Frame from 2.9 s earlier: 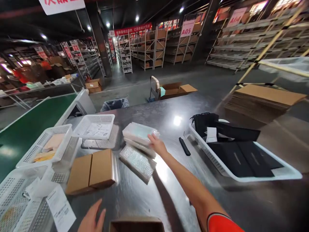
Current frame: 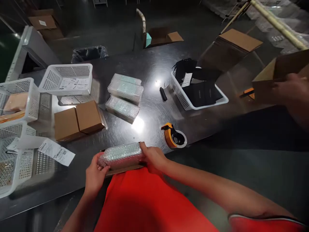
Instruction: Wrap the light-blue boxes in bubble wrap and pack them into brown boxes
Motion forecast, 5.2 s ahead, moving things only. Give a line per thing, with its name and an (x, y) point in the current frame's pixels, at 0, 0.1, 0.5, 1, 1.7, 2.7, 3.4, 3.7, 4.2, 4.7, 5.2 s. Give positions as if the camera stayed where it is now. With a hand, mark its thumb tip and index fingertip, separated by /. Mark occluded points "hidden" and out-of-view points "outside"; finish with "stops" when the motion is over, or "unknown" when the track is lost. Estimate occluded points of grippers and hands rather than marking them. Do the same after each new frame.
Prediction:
small brown cardboard box: (126, 168) (126, 168) (123, 162) (123, 159) (124, 159) (122, 157) (125, 158) (126, 162) (122, 155) (118, 157) (118, 157)
orange tape dispenser: (173, 136) (173, 136) (173, 136) (173, 136) (173, 136) (173, 136) (166, 140) (125, 153) (130, 156) stops
left hand: (107, 163)/(104, 154) (108, 165)/(106, 157) (110, 158)/(110, 161) (106, 160)/(111, 154) (114, 153)/(106, 143) (118, 171)/(115, 151) (118, 171)/(122, 156) (119, 166)/(122, 153) (108, 153)/(113, 157) (85, 160)/(88, 165) (106, 157)/(108, 162)
right hand: (141, 157)/(139, 146) (140, 159)/(139, 148) (133, 154)/(132, 154) (137, 151)/(134, 149) (133, 155)/(133, 139) (129, 152)/(131, 140) (166, 147)/(164, 145) (137, 148)/(140, 154) (135, 152)/(140, 156) (126, 152)/(137, 156) (123, 153)/(137, 155)

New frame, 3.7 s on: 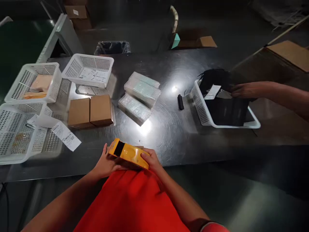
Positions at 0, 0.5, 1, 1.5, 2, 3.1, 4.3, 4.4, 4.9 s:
small brown cardboard box: (127, 161) (125, 154) (121, 155) (121, 155) (121, 155) (121, 155) (127, 156) (126, 156) (123, 157)
orange tape dispenser: (129, 154) (129, 158) (125, 159) (123, 159) (125, 159) (130, 158) (124, 159) (147, 159) (180, 159)
left hand: (120, 164)/(125, 153) (113, 150)/(116, 155) (90, 150)/(91, 155) (109, 151)/(110, 157) (105, 154)/(107, 158) (111, 155)/(112, 157) (116, 169)/(117, 146) (115, 168)/(116, 146) (112, 166)/(114, 146)
right hand: (143, 152)/(144, 159) (140, 156)/(144, 161) (131, 154)/(141, 160) (128, 154)/(141, 160) (130, 154)/(142, 160) (134, 153)/(146, 159) (130, 155)/(139, 160) (152, 154)/(161, 160) (184, 157)/(189, 160)

